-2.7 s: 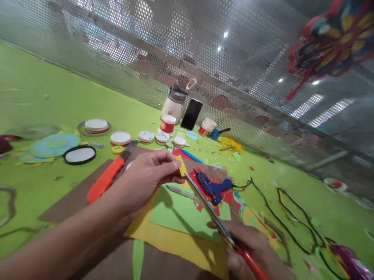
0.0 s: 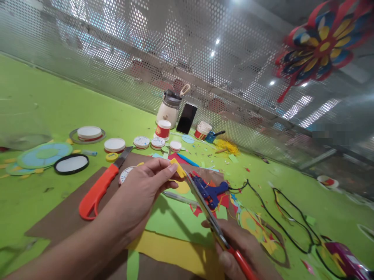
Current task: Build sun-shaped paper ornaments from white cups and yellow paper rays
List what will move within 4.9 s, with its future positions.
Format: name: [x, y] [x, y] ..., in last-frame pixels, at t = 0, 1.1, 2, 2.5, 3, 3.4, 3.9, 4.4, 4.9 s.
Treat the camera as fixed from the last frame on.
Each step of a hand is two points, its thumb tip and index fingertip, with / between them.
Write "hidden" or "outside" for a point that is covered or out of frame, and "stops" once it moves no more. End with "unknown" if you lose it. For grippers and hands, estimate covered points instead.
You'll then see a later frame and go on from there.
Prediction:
right hand: [219, 253]/[201, 225] [216, 248]/[203, 226] [218, 249]/[201, 231] [220, 251]/[200, 232] [217, 251]/[200, 228] [211, 247]/[199, 226] [211, 249]/[200, 225] [211, 248]/[199, 225] [214, 247]/[200, 225]

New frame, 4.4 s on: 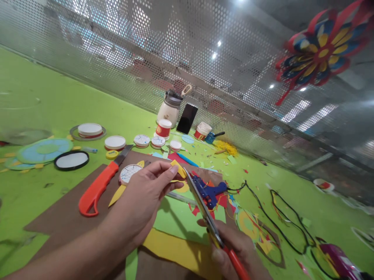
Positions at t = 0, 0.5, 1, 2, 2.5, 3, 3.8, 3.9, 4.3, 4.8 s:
right hand: [210, 246]/[197, 223] [212, 245]/[198, 224] [211, 246]/[198, 224] [211, 247]/[198, 225] [211, 250]/[197, 228] [219, 242]/[201, 222] [216, 246]/[201, 224] stops

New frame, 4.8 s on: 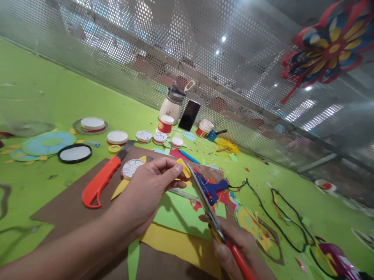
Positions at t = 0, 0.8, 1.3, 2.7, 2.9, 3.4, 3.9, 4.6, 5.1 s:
red and yellow handled scissors: [218, 229] [219, 230] [221, 223] [235, 204] [236, 221] [234, 228] [232, 228] [231, 228] [229, 229]
small yellow paper piece: [184, 169] [184, 169] [186, 172] [207, 209] [196, 179] [197, 176] [195, 176] [195, 178] [190, 181]
left hand: [189, 165]/[186, 173] [189, 167]/[186, 173] [190, 168]/[187, 177] [213, 203]/[207, 211] [202, 180]/[197, 183] [200, 177]/[194, 179] [200, 178]/[194, 181] [198, 178]/[193, 181] [193, 173]/[193, 180]
right hand: [214, 242]/[201, 220] [215, 242]/[201, 220] [214, 231]/[204, 215] [216, 205]/[213, 187] [220, 226]/[212, 206] [215, 246]/[208, 210] [213, 242]/[207, 210] [213, 245]/[207, 208] [211, 240]/[206, 212]

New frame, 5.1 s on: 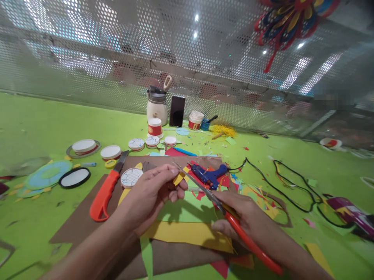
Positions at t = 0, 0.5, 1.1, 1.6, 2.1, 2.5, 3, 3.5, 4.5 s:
red and yellow handled scissors: [225, 212] [224, 211] [226, 211] [227, 213] [227, 210] [211, 205] [212, 211] [221, 218] [221, 218]
small yellow paper piece: [179, 178] [183, 176] [183, 176] [184, 177] [184, 176] [165, 160] [178, 169] [196, 187] [200, 196]
left hand: [180, 170]/[182, 177] [186, 175]/[182, 179] [186, 176]/[183, 182] [188, 177]/[185, 182] [187, 177]/[185, 183] [170, 162]/[168, 162] [183, 172]/[179, 171] [204, 194]/[195, 186] [201, 194]/[197, 187]
right hand: [210, 225]/[204, 201] [209, 225]/[203, 199] [213, 226]/[201, 202] [214, 228]/[207, 214] [212, 220]/[206, 206] [210, 216]/[203, 193] [222, 216]/[211, 203] [199, 194]/[199, 193] [206, 195]/[208, 190]

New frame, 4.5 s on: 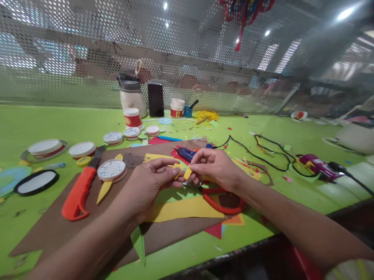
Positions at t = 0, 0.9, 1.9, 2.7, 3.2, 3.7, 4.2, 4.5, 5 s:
red and yellow handled scissors: [210, 192] [210, 192] [210, 192] [210, 192] [205, 185] stops
small yellow paper piece: [184, 172] [182, 177] [182, 181] [178, 180] [175, 182] [172, 183] [171, 182] [171, 177] [173, 175]
left hand: [184, 169]/[181, 165] [190, 177]/[187, 177] [186, 171]/[181, 178] [178, 174]/[181, 171] [181, 175]/[182, 176] [178, 168]/[179, 175] [182, 175]/[185, 178] [181, 187]/[188, 172] [180, 177]/[182, 168]
right hand: [188, 168]/[192, 166] [183, 176]/[183, 170] [181, 181]/[189, 181] [187, 175]/[192, 172] [188, 181]/[176, 181] [170, 196]/[175, 188] [177, 187]/[178, 190] [177, 187]/[179, 189] [182, 182]/[176, 180]

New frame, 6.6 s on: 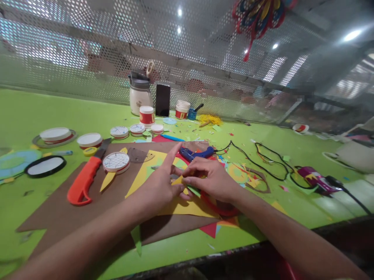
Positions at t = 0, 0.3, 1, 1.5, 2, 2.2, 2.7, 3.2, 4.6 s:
small yellow paper piece: [178, 181] [178, 183] [179, 178] [188, 175] [187, 172] [187, 174] [181, 170] [103, 192] [8, 267]
left hand: [191, 185]/[180, 145] [190, 185]/[182, 145] [193, 181]/[184, 143] [192, 174]/[189, 172] [186, 169]/[183, 172] [190, 174]/[190, 176] [188, 170]/[185, 170] [108, 197]/[109, 184] [9, 267]/[1, 274]
right hand: [184, 179]/[182, 178] [184, 183]/[183, 182] [184, 177]/[189, 182] [187, 173]/[191, 176] [187, 167]/[191, 171] [187, 166]/[190, 172] [190, 161]/[189, 165] [185, 179]/[183, 185] [186, 185]/[185, 189]

